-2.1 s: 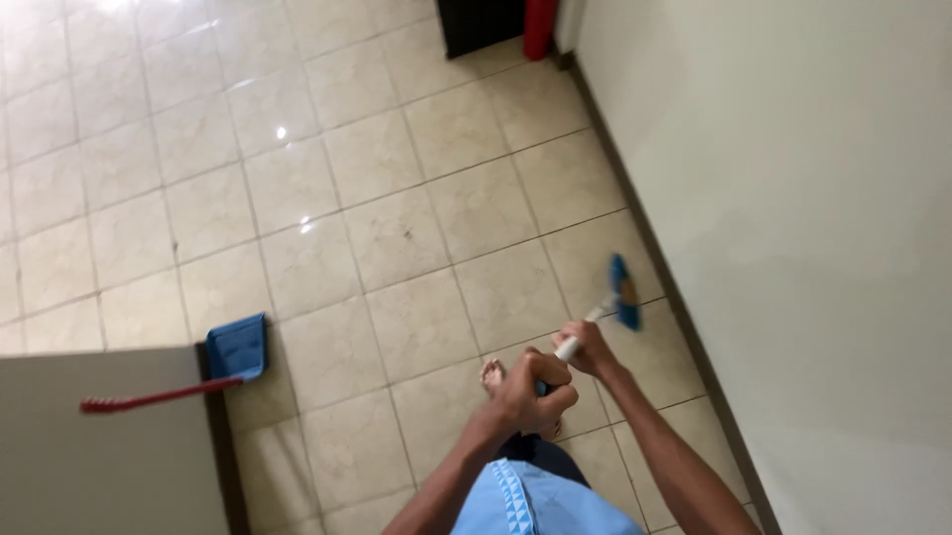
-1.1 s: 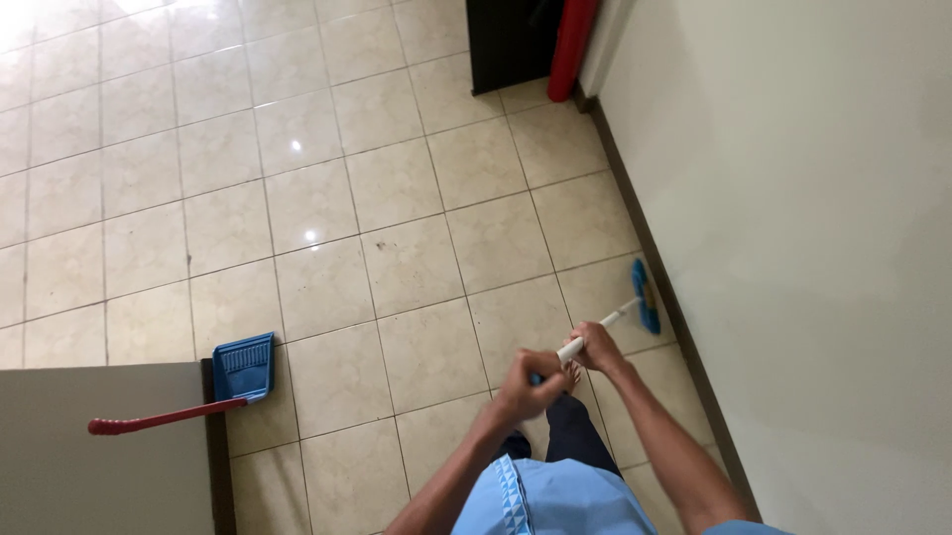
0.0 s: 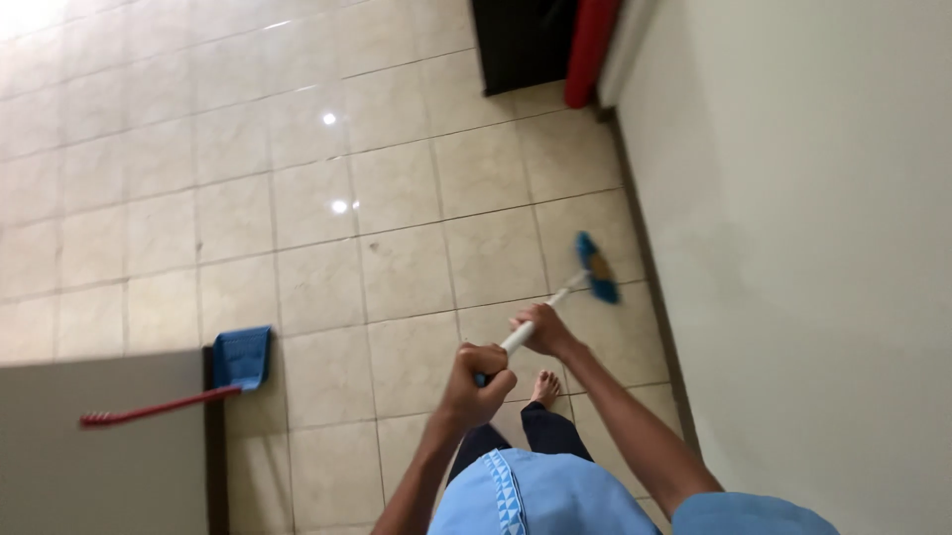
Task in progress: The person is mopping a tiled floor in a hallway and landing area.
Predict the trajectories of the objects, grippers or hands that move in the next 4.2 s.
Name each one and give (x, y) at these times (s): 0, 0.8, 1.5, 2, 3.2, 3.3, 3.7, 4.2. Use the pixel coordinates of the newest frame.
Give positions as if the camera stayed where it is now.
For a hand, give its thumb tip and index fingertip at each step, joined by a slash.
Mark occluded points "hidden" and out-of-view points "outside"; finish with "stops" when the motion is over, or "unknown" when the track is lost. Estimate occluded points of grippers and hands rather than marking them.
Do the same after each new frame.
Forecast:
blue broom with white handle: (558, 299) (581, 211) (448, 128) (535, 90) outside outside outside outside
left hand: (506, 373)/(484, 380) (515, 242)/(494, 249) (493, 198)/(477, 205) (547, 97)/(523, 113) outside outside outside outside
right hand: (514, 329)/(526, 330) (534, 244)/(548, 248) (444, 180)/(466, 195) (511, 151)/(530, 156) (420, 61)/(441, 70) (412, 47)/(433, 57) (474, 48)/(490, 54) (390, 10)/(412, 17)

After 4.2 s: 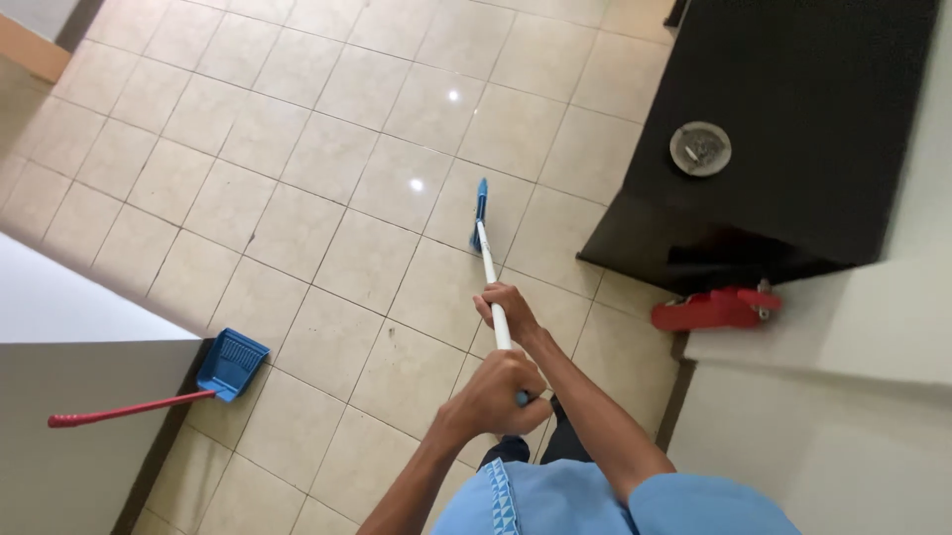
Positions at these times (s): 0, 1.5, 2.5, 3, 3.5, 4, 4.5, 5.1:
blue broom with white handle: (491, 275) (435, 421) outside (331, 457) (290, 505) (298, 520) (272, 426) outside
left hand: (533, 398)/(510, 404) (420, 311)/(413, 350) outside (350, 511)/(347, 531) outside (300, 502)/(299, 523) outside outside
right hand: (475, 299)/(494, 314) (426, 396)/(421, 374) outside (386, 441)/(396, 429) (344, 491)/(350, 476) (338, 504)/(341, 495) (330, 433)/(343, 420) outside

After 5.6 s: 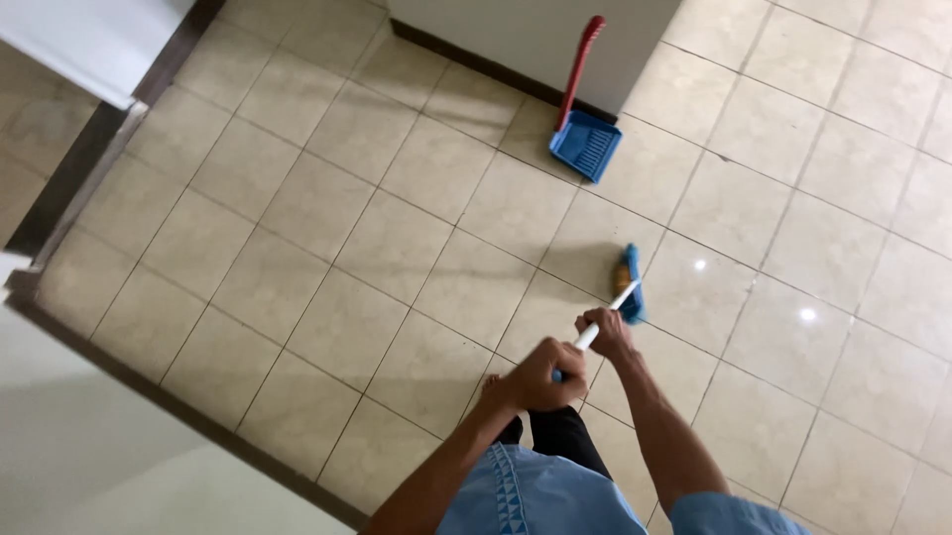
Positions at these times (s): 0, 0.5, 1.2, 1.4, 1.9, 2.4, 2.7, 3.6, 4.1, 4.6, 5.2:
blue broom with white handle: (616, 305) (497, 287) (720, 224) (720, 200) (628, 98) (719, 153) (785, 118) (842, 221) (806, 361) (916, 295) (943, 186)
left hand: (577, 391)/(558, 392) (568, 307)/(536, 320) (677, 262)/(657, 250) (694, 229)/(670, 218) (711, 148)/(694, 139) (671, 165)/(655, 149) (787, 86)/(760, 77) (808, 240)/(799, 224) outside/(934, 265) (864, 300)/(866, 282) outside
right hand: (575, 318)/(585, 331) (481, 302)/(485, 303) (651, 240)/(656, 260) (646, 227)/(651, 244) (603, 122)/(607, 128) (654, 188)/(659, 203) (720, 157)/(714, 163) (764, 224)/(755, 243) (766, 314)/(759, 321) (836, 284)/(813, 291) (858, 188)/(856, 190)

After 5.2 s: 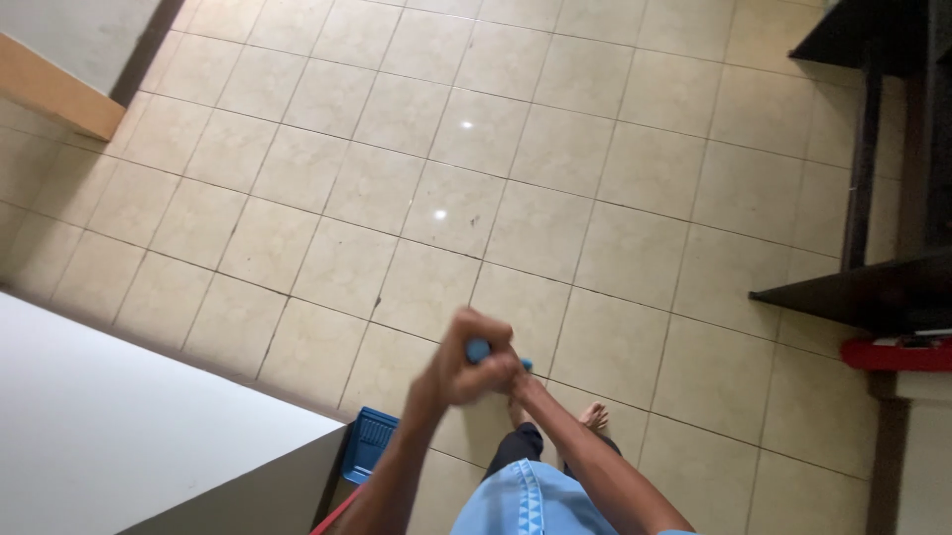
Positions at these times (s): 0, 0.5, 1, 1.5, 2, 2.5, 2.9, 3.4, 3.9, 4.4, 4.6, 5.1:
blue broom with white handle: (498, 358) (532, 307) (788, 409) (656, 280) (881, 344) (748, 249) (847, 219) outside outside outside outside outside
left hand: (505, 366)/(483, 361) (614, 450)/(591, 449) (754, 377)/(724, 383) (767, 408)/(751, 408) (899, 335)/(851, 335) (783, 301)/(761, 297) (904, 284)/(878, 269) outside outside outside outside outside
right hand: (471, 351)/(470, 346) (509, 332)/(521, 340) (699, 385)/(700, 386) (622, 297)/(622, 304) (751, 323)/(755, 343) (668, 277)/(680, 287) (745, 236)/(753, 262) (885, 375)/(884, 387) (945, 366)/outside (920, 373)/(926, 380) (913, 352)/(919, 364) (848, 305)/(864, 315)

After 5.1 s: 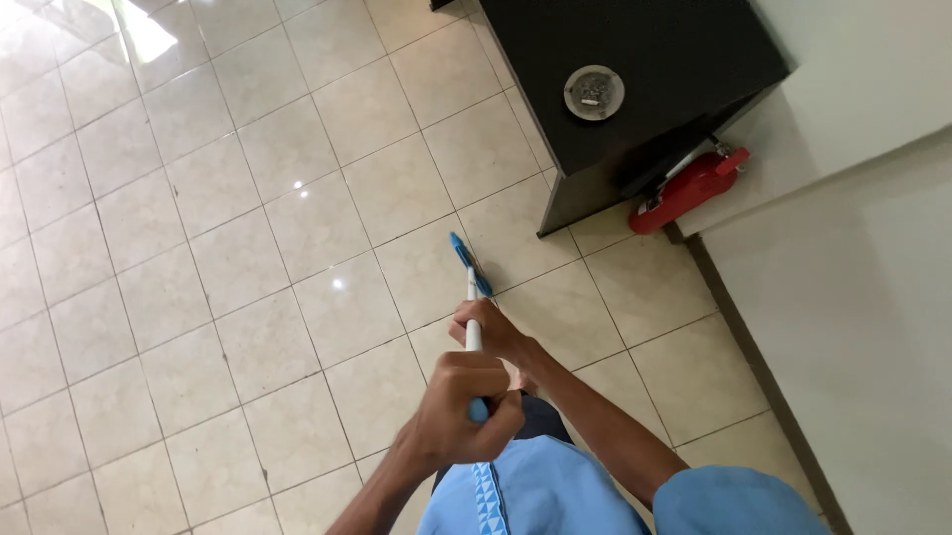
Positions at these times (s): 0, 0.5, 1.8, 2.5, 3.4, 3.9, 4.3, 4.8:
blue broom with white handle: (473, 294) (522, 309) (226, 404) (377, 250) (353, 158) (279, 165) (225, 124) (401, 76)
left hand: (506, 399)/(480, 416) (457, 366)/(443, 379) (283, 476)/(273, 485) (284, 305)/(271, 326) (279, 198)/(263, 221) (236, 185)/(217, 202) (211, 135)/(202, 148) (315, 84)/(306, 97)
right hand: (460, 337)/(476, 336) (485, 331)/(506, 335) (263, 414)/(270, 405) (372, 286)/(390, 286) (359, 212)/(373, 214) (302, 225)/(312, 220) (267, 182)/(283, 183) (413, 148)/(418, 144)

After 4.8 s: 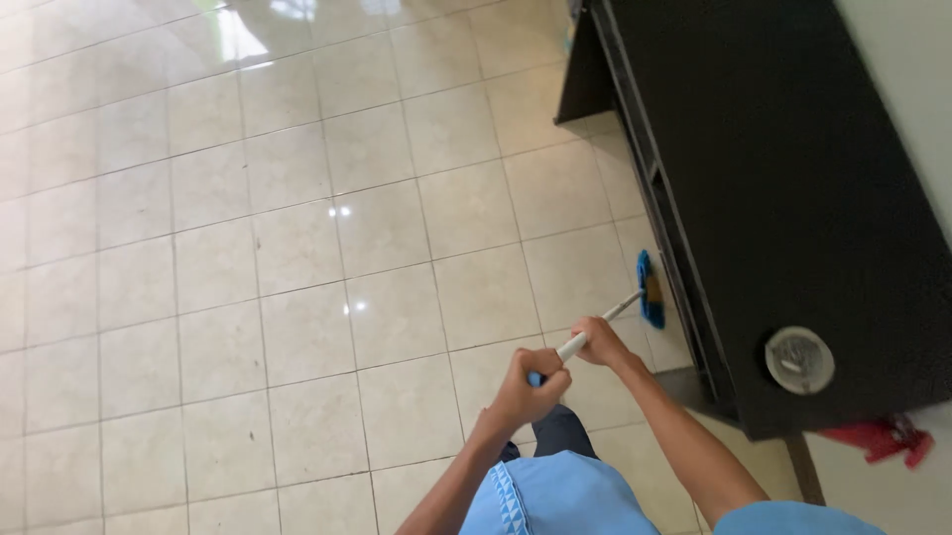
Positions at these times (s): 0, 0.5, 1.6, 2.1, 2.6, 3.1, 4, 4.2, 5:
blue broom with white handle: (607, 317) (461, 300) (384, 224) (438, 241) (356, 204) (562, 103) (495, 46) (528, 49) outside
left hand: (559, 376)/(545, 386) (580, 370)/(568, 380) (463, 259)/(455, 271) (400, 242)/(384, 258) (445, 225)/(438, 230) (499, 94)/(485, 105) (460, 14)/(441, 28) (456, 29)/(446, 39) outside
right hand: (570, 346)/(578, 345) (467, 330)/(476, 327) (398, 258)/(420, 262) (438, 264)/(440, 267) (374, 239)/(390, 245) (523, 158)/(535, 163) (472, 106)/(484, 115) (505, 115)/(506, 118) (378, 30)/(383, 26)

